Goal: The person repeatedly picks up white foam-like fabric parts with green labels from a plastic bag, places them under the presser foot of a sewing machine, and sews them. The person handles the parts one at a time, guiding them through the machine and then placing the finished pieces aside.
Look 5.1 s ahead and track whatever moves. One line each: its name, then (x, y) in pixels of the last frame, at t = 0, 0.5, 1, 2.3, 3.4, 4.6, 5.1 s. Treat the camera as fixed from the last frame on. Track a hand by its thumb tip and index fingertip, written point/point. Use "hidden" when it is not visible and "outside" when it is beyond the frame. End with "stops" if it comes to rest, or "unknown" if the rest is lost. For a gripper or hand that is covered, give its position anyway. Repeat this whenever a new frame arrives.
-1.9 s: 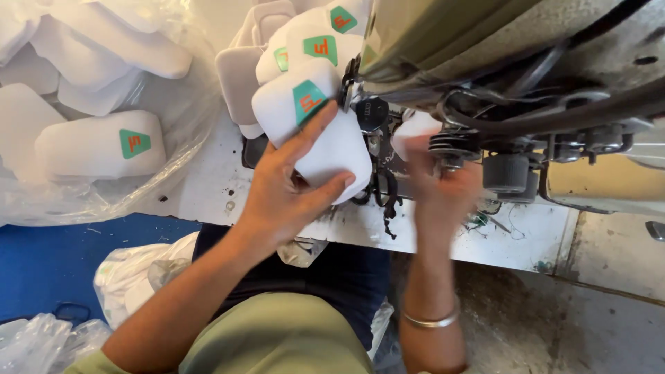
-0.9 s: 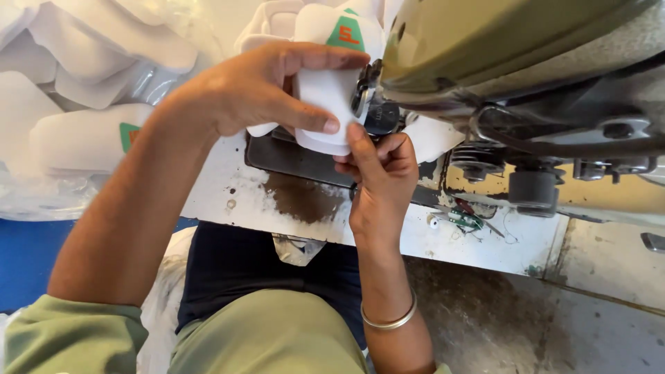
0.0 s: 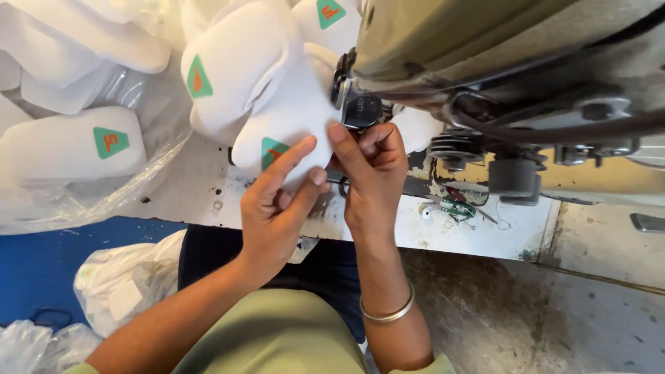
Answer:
white foam piece with green label: (288, 127) (288, 74) (234, 56) stops
white foam piece with green label: (73, 145) (73, 145) (52, 178) (286, 258) (300, 109) (266, 103) (290, 104)
left hand: (319, 182)/(311, 146) (307, 114)/(304, 65) (99, 171)/(83, 128) (301, 301)/(306, 271) (319, 176)/(324, 86) (250, 135)/(228, 98) (307, 163)/(299, 126)
right hand: (339, 133)/(365, 145) (600, 195)/(647, 217) (499, 207)/(518, 214) (323, 266)/(318, 242) (593, 191)/(620, 208) (344, 124)/(364, 147) (346, 141)/(369, 150)

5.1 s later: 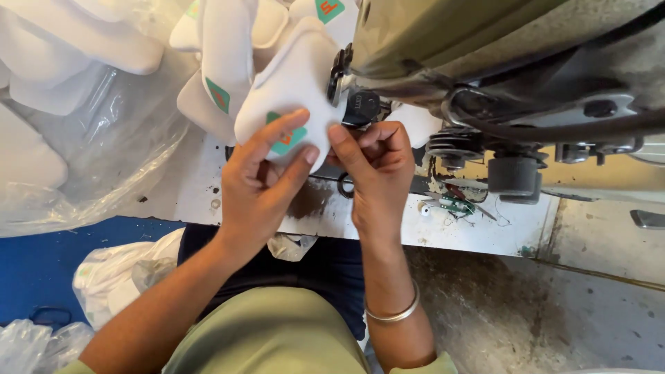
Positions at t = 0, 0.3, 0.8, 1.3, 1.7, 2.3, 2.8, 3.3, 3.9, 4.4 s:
white foam piece with green label: (291, 99) (294, 73) (307, 73) stops
white foam piece with green label: (26, 151) (26, 151) (11, 150) (234, 256) (289, 228) (303, 136) (301, 98) (321, 81) (259, 93) (294, 128)
left hand: (310, 156)/(302, 119) (293, 111)/(292, 72) (59, 171)/outside (179, 296)/(205, 243) (289, 287)/(294, 255) (354, 198)/(328, 129) (332, 164)/(333, 80) (325, 149)/(348, 59) (302, 131)/(278, 75) (312, 181)/(300, 144)
right hand: (348, 135)/(371, 143) (580, 188)/(624, 206) (540, 213)/(576, 224) (253, 287)/(259, 238) (319, 256)/(317, 236) (354, 139)/(374, 140) (614, 201)/(646, 218) (376, 152)/(379, 155) (336, 129)/(365, 149) (340, 136)/(367, 153)

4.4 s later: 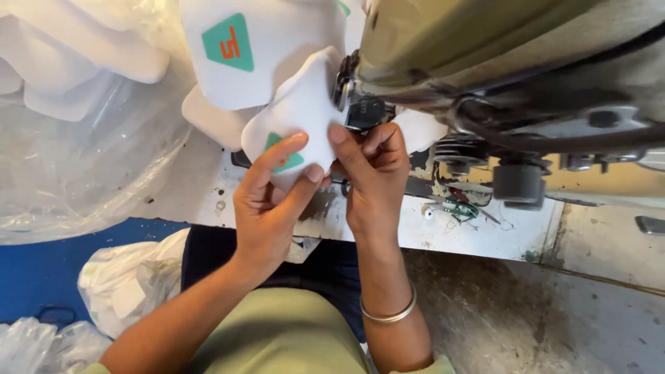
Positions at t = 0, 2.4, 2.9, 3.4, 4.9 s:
white foam piece with green label: (296, 125) (314, 85) stops
white foam piece with green label: hidden (53, 113) (109, 107) (218, 302) (293, 271)
right hand: (342, 133)/(369, 150) (125, 207)/(154, 136) (173, 155)/(175, 120) (285, 259)/(292, 243) (377, 263)/(362, 256)

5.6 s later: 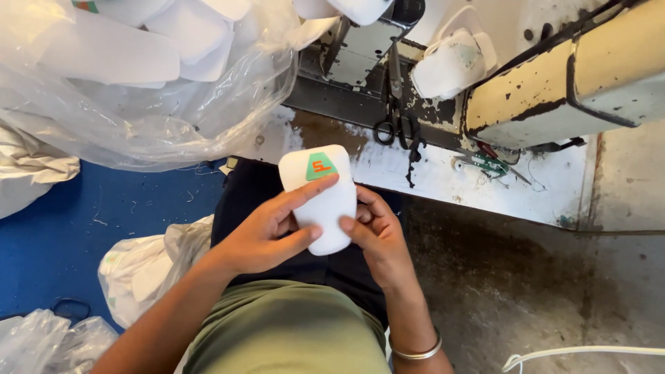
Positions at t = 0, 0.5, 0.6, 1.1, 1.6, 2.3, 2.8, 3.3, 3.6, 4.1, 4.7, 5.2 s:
white foam piece with green label: (320, 197) (343, 175) (351, 168) (367, 39) outside outside outside outside outside outside outside outside
white foam piece with green label: (109, 52) (109, 52) (109, 52) (109, 52) (109, 52) (109, 52) (109, 52) (109, 52) (109, 52) (109, 52) (137, 43) (345, 142)
left hand: (318, 234)/(334, 181) (353, 213)/(368, 176) (366, 198)/(382, 167) (415, 64)/outside outside outside outside outside outside outside (126, 20)/outside (289, 117)/(260, 58)
right hand: (344, 224)/(346, 190) (369, 205)/(374, 175) (382, 197)/(384, 168) (413, 29)/(414, 17) outside outside outside outside outside (648, 76)/outside (343, 111)/(345, 99) (382, 114)/(365, 91)

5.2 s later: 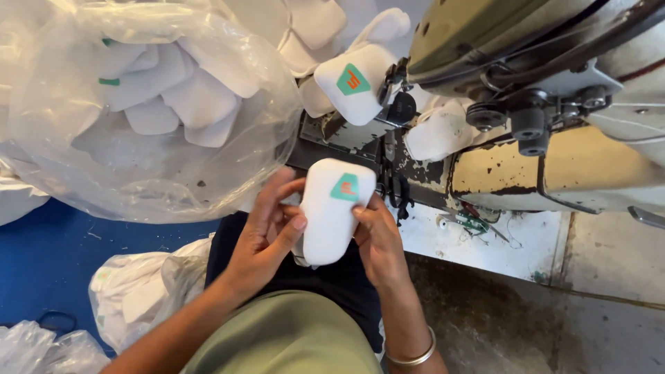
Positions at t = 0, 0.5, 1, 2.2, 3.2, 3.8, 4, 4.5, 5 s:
white foam piece with green label: (335, 210) (339, 208) (365, 112) (355, 60) (342, 99) (361, 72) stops
white foam piece with green label: (199, 99) (199, 99) (199, 99) (199, 99) (199, 99) (199, 99) (199, 99) (279, 170) (333, 201)
left hand: (291, 218)/(273, 169) (343, 227)/(358, 198) (406, 154)/(400, 86) (363, 86)/(388, 38) (365, 132)/(362, 102) (372, 85)/(375, 53) (252, 99)/(242, 56) (221, 143)/(226, 124) (338, 216)/(350, 182)
right hand: (365, 209)/(354, 183) (373, 216)/(364, 201) (413, 116)/(423, 112) (389, 88)/(406, 108) (398, 99)/(412, 113) (570, 200)/(601, 207) (577, 195)/(616, 212) (327, 193)/(346, 157) (369, 209)/(366, 189)

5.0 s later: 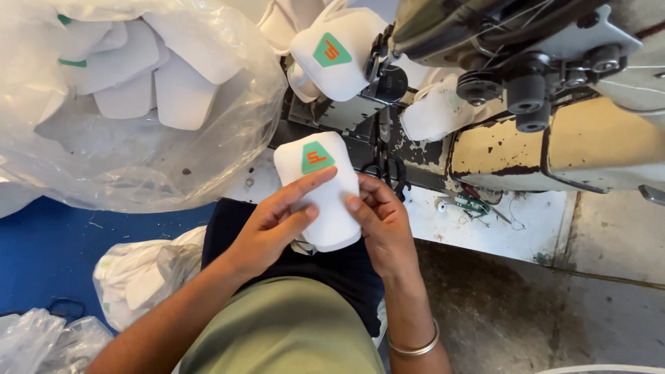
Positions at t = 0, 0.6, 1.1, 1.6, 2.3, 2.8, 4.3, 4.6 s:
white foam piece with green label: (320, 191) (324, 187) (316, 189) (328, 185) (351, 110) (349, 70) (326, 45) (338, 74)
left hand: (316, 210)/(330, 172) (317, 225)/(336, 185) (306, 203)/(320, 175) (335, 219)/(342, 187) (381, 154)/(377, 90) (370, 109)/(371, 40) (319, 55)/(304, 24) (357, 126)/(353, 90)
right hand: (351, 201)/(348, 179) (347, 247)/(350, 219) (331, 229)/(326, 221) (358, 229)/(361, 202) (392, 106)/(404, 101) unknown

